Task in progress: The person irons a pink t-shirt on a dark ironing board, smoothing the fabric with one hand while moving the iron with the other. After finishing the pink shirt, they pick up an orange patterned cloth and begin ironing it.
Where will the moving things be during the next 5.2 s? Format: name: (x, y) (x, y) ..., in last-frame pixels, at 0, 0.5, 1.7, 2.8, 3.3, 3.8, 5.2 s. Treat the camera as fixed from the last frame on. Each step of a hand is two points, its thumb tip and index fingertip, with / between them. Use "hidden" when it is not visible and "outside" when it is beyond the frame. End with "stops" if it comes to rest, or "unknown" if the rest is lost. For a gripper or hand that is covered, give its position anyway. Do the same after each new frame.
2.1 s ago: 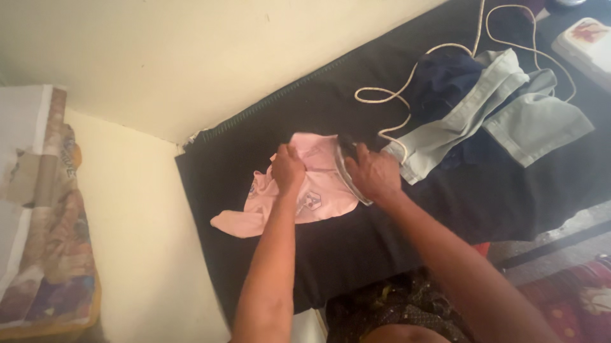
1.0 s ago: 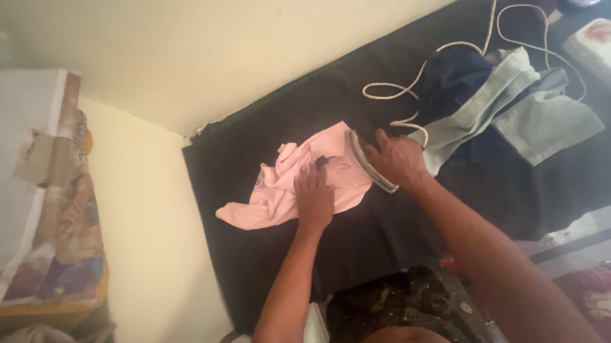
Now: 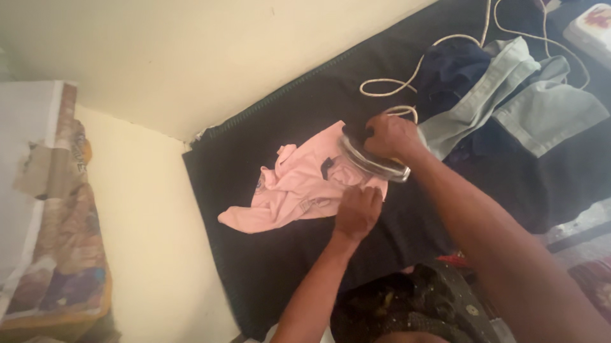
clothes iron: (376, 153) (366, 158) (367, 172) (362, 162) (373, 169) (374, 169) (401, 157)
left hand: (375, 199)/(376, 192) (382, 205)/(378, 204) (339, 186)/(324, 167) (341, 188)/(327, 170) (343, 187)/(325, 164) (340, 188)/(326, 165) (339, 200)/(336, 178)
right hand: (370, 143)/(369, 128) (355, 140)/(368, 131) (350, 157)/(365, 153) (344, 141)/(362, 144) (359, 154)/(372, 148) (365, 159)/(376, 142) (389, 143)/(405, 124)

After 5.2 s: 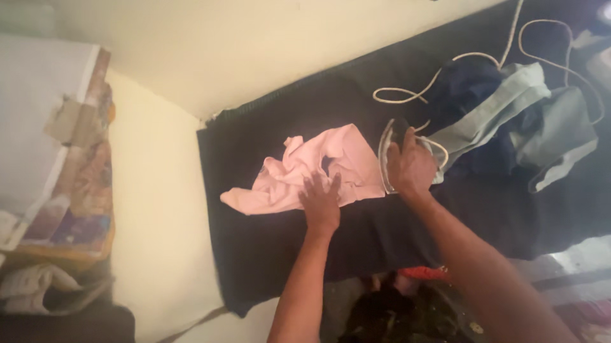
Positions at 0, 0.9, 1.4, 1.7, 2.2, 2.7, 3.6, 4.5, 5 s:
clothes iron: (401, 158) (375, 152) (367, 156) (365, 159) (375, 150) (392, 152) (364, 138) (375, 143) (375, 143)
pink t-shirt: (304, 174) (308, 170) (305, 165) (308, 159) (301, 153) (326, 155) (318, 163) stops
left hand: (337, 194)/(337, 172) (302, 154)/(273, 145) (278, 122)/(281, 121) (309, 121)/(293, 95) (258, 81)/(252, 76) (335, 154)/(322, 122) (341, 171)/(325, 149) (338, 178)/(321, 153) (336, 179)/(321, 155)
right hand: (390, 142)/(409, 128) (367, 148)/(376, 131) (359, 156)/(366, 141) (364, 159)/(377, 153) (378, 151)/(392, 148) (389, 148)/(403, 145) (357, 127)/(358, 123) (368, 135)/(375, 133) (364, 124)/(382, 131)

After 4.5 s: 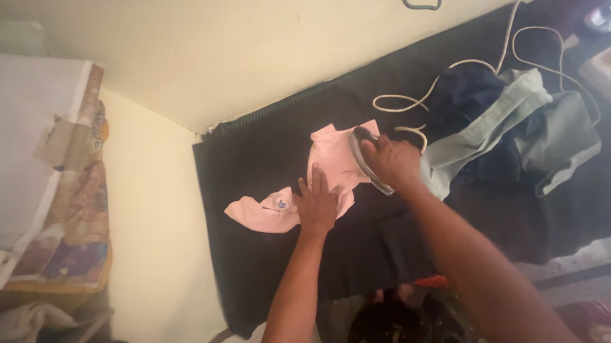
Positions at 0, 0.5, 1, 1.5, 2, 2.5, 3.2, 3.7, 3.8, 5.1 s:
clothes iron: (375, 160) (376, 161) (374, 157) (386, 181) (386, 187) (388, 185) (397, 195) (390, 194) (389, 197) (390, 191)
pink t-shirt: (317, 177) (317, 179) (317, 178) (317, 181) (319, 178) (327, 176) (319, 195) (323, 184) stops
left hand: (338, 195)/(320, 170) (336, 196)/(321, 172) (346, 197)/(330, 173) (339, 194)/(324, 177) (322, 195)/(318, 187) (347, 197)/(343, 178) (320, 210)/(315, 207) (356, 193)/(352, 176) (356, 196)/(350, 177) (350, 196)/(352, 185)
right hand: (368, 153)/(375, 150) (365, 142)/(381, 148) (364, 134)/(381, 141) (377, 165)/(395, 174) (380, 171)/(396, 180) (380, 171)/(395, 178) (393, 177)/(407, 187) (384, 182)/(399, 188) (384, 183)/(399, 190) (386, 174)/(398, 182)

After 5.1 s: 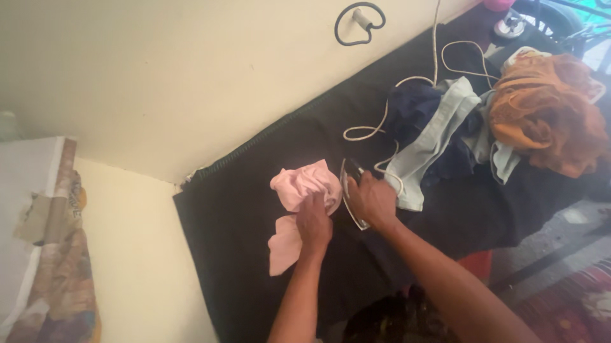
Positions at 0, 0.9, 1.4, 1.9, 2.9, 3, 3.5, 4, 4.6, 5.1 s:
clothes iron: (358, 193) (342, 193) (342, 183) (353, 191) (353, 193) (355, 194) (351, 186) (347, 181) (342, 172) (343, 171)
left hand: (323, 206)/(323, 196) (314, 233)/(323, 217) (320, 236)/(328, 220) (331, 227)/(322, 203) (337, 215)/(330, 217) (332, 209)/(329, 209) (335, 219)/(322, 198) (329, 210)/(313, 191) (317, 203)/(309, 185) (320, 205)/(314, 186)
right hand: (351, 178)/(365, 184) (328, 186)/(345, 181) (331, 171)/(348, 174) (341, 177)/(358, 181) (342, 184)/(358, 185) (345, 186)/(361, 185) (339, 175)/(356, 177) (335, 169)/(352, 172) (332, 160)/(348, 164) (330, 157)/(347, 160)

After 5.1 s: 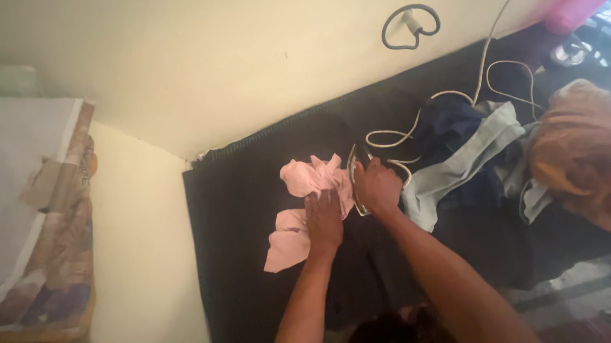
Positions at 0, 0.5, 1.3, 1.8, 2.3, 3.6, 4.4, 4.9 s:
clothes iron: (367, 179) (366, 179) (365, 174) (377, 192) (364, 196) (375, 209) (417, 206) (417, 206)
pink t-shirt: (307, 196) (307, 195) (308, 193) (314, 199) (308, 193) (314, 205) (346, 217) (346, 217)
left hand: (336, 210)/(333, 189) (336, 216)/(331, 190) (338, 211)/(336, 188) (340, 222)/(347, 194) (333, 216)/(334, 198) (338, 234)/(344, 203) (423, 196)/(437, 176) (518, 173)/(548, 134)
right hand: (356, 163)/(372, 169) (355, 166)/(371, 172) (354, 159)/(371, 166) (366, 178)/(380, 185) (349, 182)/(364, 183) (362, 194)/(372, 187) (430, 217)/(440, 194) (524, 180)/(565, 161)

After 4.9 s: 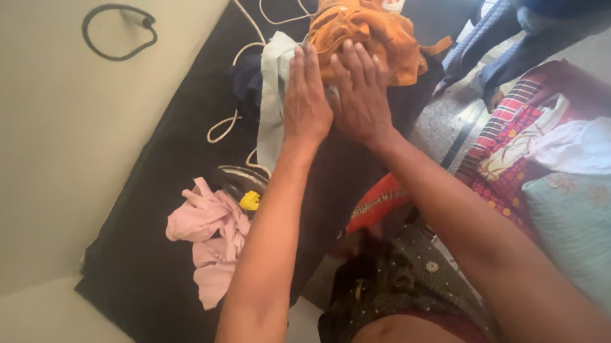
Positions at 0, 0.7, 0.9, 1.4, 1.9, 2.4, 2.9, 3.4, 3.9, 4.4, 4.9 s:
clothes iron: (248, 191) (248, 191) (248, 191) (248, 191) (248, 191) (248, 191) (248, 191) (237, 203) (253, 184) (250, 185) (252, 169)
pink t-shirt: (212, 234) (212, 234) (212, 234) (212, 234) (212, 234) (212, 234) (212, 234) (212, 234) (204, 224) (239, 147) (238, 167)
orange patterned cloth: (368, 40) (373, 39) (372, 47) (323, 48) (254, 42) (242, 88) (156, 157) (177, 203) (197, 153) (192, 140) (188, 199)
left hand: (321, 87)/(307, 43) (363, 90)/(358, 84) (324, 73)/(326, 68) (243, 76)/(258, 59) (209, 66)/(223, 39) (231, 108)/(233, 94) (115, 190)/(114, 166) (197, 228)/(194, 219) (230, 170)/(226, 159) (201, 169)/(189, 166) (189, 236)/(180, 232)
right hand: (330, 89)/(337, 54) (358, 79)/(375, 48) (358, 91)/(366, 67) (316, 88)/(351, 47) (316, 77)/(318, 20) (256, 121)/(258, 99) (243, 228)/(236, 187) (245, 199)/(247, 180) (261, 185)/(268, 168) (258, 184)/(265, 164) (246, 156)/(264, 118)

